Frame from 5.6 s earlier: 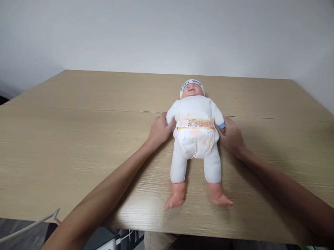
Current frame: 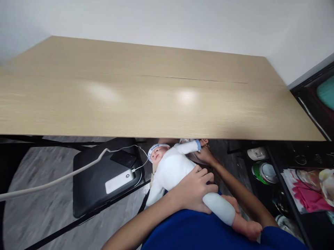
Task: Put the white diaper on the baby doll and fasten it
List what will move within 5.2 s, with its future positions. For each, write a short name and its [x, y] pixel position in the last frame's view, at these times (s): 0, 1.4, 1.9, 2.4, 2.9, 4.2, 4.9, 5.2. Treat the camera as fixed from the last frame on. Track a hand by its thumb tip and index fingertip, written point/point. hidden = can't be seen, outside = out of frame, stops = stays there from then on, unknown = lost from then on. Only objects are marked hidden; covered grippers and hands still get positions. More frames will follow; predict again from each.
baby doll in white outfit: [188, 181] [187, 182] [198, 197] [203, 151] [195, 130] [187, 81] [185, 75] [185, 74]
left hand: [215, 211]/[213, 192] [161, 186]/[160, 178] [149, 210]/[149, 190] [167, 139]/[163, 127] [167, 122]/[159, 116] [169, 77]/[158, 73] [154, 77]/[152, 70] [153, 75]/[151, 74]

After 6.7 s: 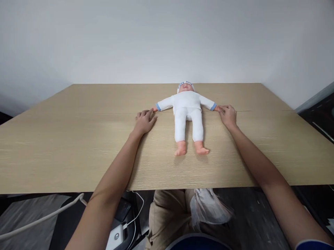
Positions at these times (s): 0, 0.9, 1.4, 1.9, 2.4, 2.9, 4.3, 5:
white diaper with orange print: [209, 208] [209, 208] [208, 208] [209, 246] outside [200, 217] [191, 181] [188, 179]
left hand: [156, 117]/[152, 110] [161, 161]/[159, 154] [197, 196]/[196, 196] unknown
right hand: [219, 110]/[218, 107] [224, 152]/[223, 140] [215, 193]/[213, 195] outside/[211, 233] outside [220, 216]/[219, 203] [181, 188]/[179, 167] [179, 181]/[177, 161]

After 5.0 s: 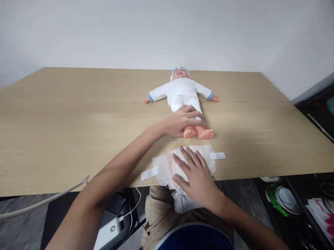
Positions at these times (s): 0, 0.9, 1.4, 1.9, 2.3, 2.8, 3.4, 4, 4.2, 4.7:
baby doll in white outfit: [184, 96] [188, 86] [187, 85] [187, 85] [179, 89] [179, 92] [181, 95] [179, 96] [179, 97] [176, 95]
white diaper with orange print: [184, 174] [183, 142] [182, 134] [181, 126] stops
left hand: [196, 131]/[205, 128] [191, 97]/[196, 85] unknown
right hand: [174, 176]/[171, 156] [170, 119]/[173, 109] unknown

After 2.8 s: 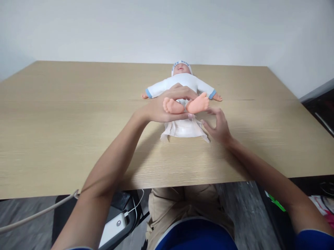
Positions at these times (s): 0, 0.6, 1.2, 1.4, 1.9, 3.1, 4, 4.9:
white diaper with orange print: [184, 126] [184, 126] [184, 126] [184, 126] [184, 126] [183, 97] [183, 103] [178, 107]
left hand: [195, 118]/[198, 106] [192, 129]/[196, 114] [163, 138]/[174, 132] [161, 136]/[175, 132] [165, 137]/[177, 132] [173, 83]/[171, 89] [173, 89]/[175, 86] [172, 84]/[171, 95]
right hand: [202, 120]/[204, 111] [195, 119]/[194, 108] [206, 122]/[199, 125] [207, 122]/[199, 125] [206, 126]/[199, 126] [193, 86]/[196, 93] [190, 91]/[193, 97] [184, 108]/[174, 97]

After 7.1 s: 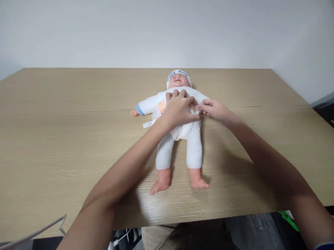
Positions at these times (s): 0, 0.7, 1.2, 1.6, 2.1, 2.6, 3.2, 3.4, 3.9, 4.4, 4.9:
white diaper with orange print: [181, 128] [181, 128] [181, 127] [181, 126] [182, 124] [182, 121] [179, 120] stops
left hand: [199, 116]/[194, 108] [199, 116]/[194, 109] [199, 115]/[193, 108] [198, 115]/[192, 108] [192, 104]/[193, 104] [178, 101]/[178, 100] [153, 126]/[148, 124] [152, 125]/[148, 126] [147, 118]/[148, 127] [148, 115]/[150, 124] [167, 106]/[162, 115]
right hand: [193, 108]/[202, 112] [193, 102]/[201, 112] [191, 104]/[200, 113] [192, 102]/[197, 112] [200, 121]/[192, 110] [199, 122]/[191, 108] [167, 106]/[164, 98] [163, 110]/[158, 105] [164, 110]/[157, 115] unknown

